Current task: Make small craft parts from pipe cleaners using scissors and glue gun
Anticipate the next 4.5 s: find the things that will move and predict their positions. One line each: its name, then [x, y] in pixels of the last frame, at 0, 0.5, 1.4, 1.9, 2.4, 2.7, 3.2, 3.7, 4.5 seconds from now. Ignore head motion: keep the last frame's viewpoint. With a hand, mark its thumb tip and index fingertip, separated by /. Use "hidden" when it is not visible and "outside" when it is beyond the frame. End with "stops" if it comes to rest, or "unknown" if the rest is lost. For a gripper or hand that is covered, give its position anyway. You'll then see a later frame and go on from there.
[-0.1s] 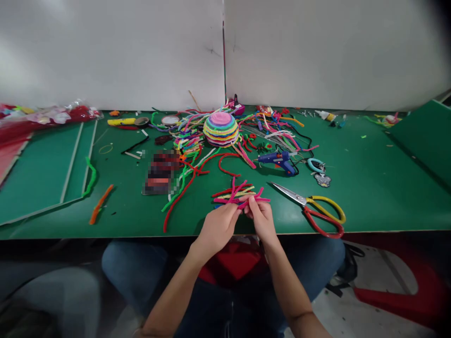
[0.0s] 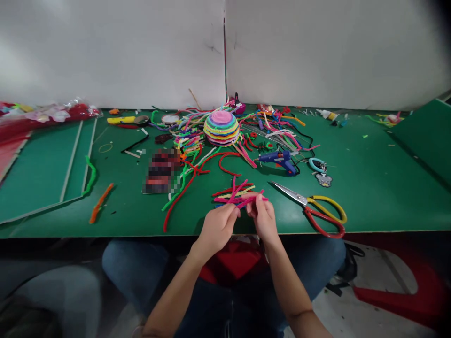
bunch of pink pipe cleaners: [247, 200] [243, 206] [250, 227] [254, 227] [257, 223] [254, 220] [251, 217] [253, 229] [251, 232]
left hand: [236, 209]/[238, 219] [234, 212]/[230, 227] [238, 232]/[226, 248] [236, 233]/[231, 239] [241, 229]/[240, 243] [235, 227]/[233, 244] [231, 224]/[224, 240] [230, 237]/[218, 254] [228, 238]/[213, 255]
right hand: [257, 193]/[241, 200] [257, 192]/[250, 202] [262, 219]/[266, 231] [271, 211]/[267, 239] [280, 207]/[276, 232] [279, 200]/[277, 226] [275, 194]/[280, 224] [279, 205]/[277, 231] [276, 207]/[279, 237]

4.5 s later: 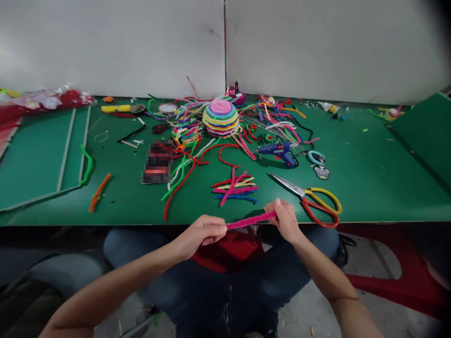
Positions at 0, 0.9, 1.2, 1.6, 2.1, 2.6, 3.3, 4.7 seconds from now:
bunch of pink pipe cleaners: [250, 221] [247, 212] [251, 214] [270, 237] [266, 228] [214, 170] [209, 187] hidden
left hand: [228, 226]/[213, 241] [226, 222]/[215, 235] [229, 225]/[216, 239] [235, 250]/[224, 263] [226, 241]/[215, 251] [187, 184]/[184, 200] [198, 196]/[191, 210] [230, 187]/[227, 183]
right hand: [275, 197]/[277, 226] [267, 189]/[277, 211] [275, 190]/[282, 214] [308, 203]/[303, 239] [312, 196]/[303, 235] [287, 166]/[295, 190] [281, 129]/[280, 124] [307, 173]/[310, 174]

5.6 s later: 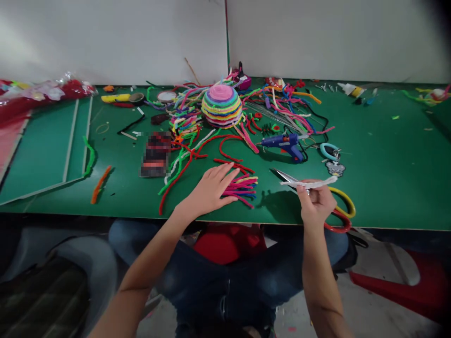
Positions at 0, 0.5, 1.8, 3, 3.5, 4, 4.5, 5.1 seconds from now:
bunch of short multicoloured pipe cleaners: [237, 186] [231, 180] [193, 176] stops
folded white pipe cleaner: [310, 184] [303, 184] [242, 189] [243, 191] [258, 182] [243, 175] [239, 167] [241, 174]
scissors with red and yellow handles: [314, 195] [314, 195] [314, 195] [314, 195] [312, 196] [308, 197] [298, 202] [284, 208]
left hand: [236, 198]/[237, 171] [226, 185]/[237, 176] [229, 177]/[231, 178] [230, 186]/[232, 177] [258, 182]/[259, 190] [243, 174]/[243, 185] [239, 170]/[243, 179] [240, 174]/[245, 182]
right hand: [297, 188]/[300, 189] [294, 186]/[297, 187] [241, 205]/[240, 190] [259, 192]/[258, 198] [330, 207]/[330, 197] [320, 212]/[322, 205] unknown

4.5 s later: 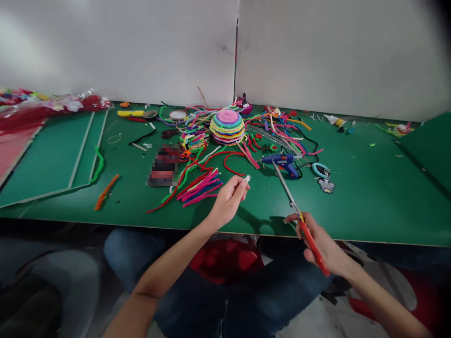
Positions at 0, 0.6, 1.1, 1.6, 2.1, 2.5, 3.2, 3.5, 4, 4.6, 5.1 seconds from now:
folded white pipe cleaner: [246, 180] [247, 186] [244, 188] [232, 208] [232, 205] [246, 192] [250, 194] [246, 195] [238, 185] [242, 183] [246, 187]
scissors with red and yellow handles: [295, 215] [282, 219] [280, 219] [278, 223] [280, 224] [282, 225] [281, 224] [281, 223] [311, 209] [284, 216] [279, 215]
left hand: [246, 183]/[248, 191] [246, 186]/[249, 194] [244, 185]/[246, 194] [237, 200]/[228, 204] [242, 195]/[236, 202] [244, 190]/[248, 201] [249, 193]/[250, 204] [247, 191]/[247, 203] [239, 185]/[239, 190] [240, 183]/[243, 191] [244, 187]/[247, 194]

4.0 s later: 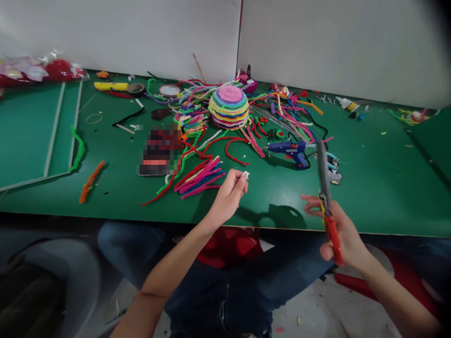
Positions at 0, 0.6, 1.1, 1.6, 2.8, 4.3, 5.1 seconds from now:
folded white pipe cleaner: [245, 177] [250, 175] [255, 180] [255, 179] [247, 180] [230, 187] [244, 175]
scissors with red and yellow handles: [327, 207] [293, 211] [289, 210] [287, 210] [293, 214] [300, 204] [291, 215]
left hand: [246, 177]/[246, 183] [248, 175]/[251, 184] [252, 180]/[255, 187] [253, 179]/[256, 188] [248, 177]/[248, 185] [238, 180]/[243, 182] [245, 174]/[241, 174]
right hand: [316, 254]/[311, 203] [293, 248]/[290, 209] [289, 235]/[287, 216] [287, 230]/[290, 224] [290, 242]/[290, 213] [296, 230]/[305, 221] [293, 248]/[299, 233]

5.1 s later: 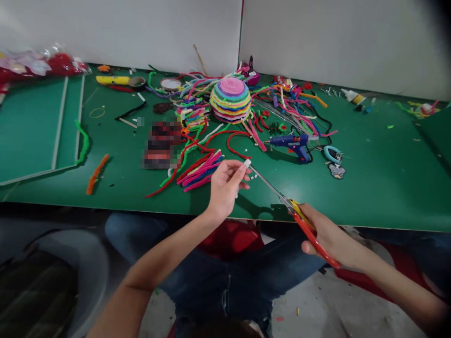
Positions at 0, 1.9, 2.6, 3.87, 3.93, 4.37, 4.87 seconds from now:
folded white pipe cleaner: [245, 167] [241, 173] [252, 173] hidden hidden hidden hidden
scissors with red and yellow handles: [292, 207] hidden [290, 207] [313, 210] [316, 213] [323, 222] [325, 215]
left hand: [246, 166]/[242, 167] [242, 172]/[241, 170] [252, 175]/[247, 174] [238, 209]/[240, 202] [237, 203]/[240, 203] [265, 195]/[256, 176] [240, 158]/[240, 157]

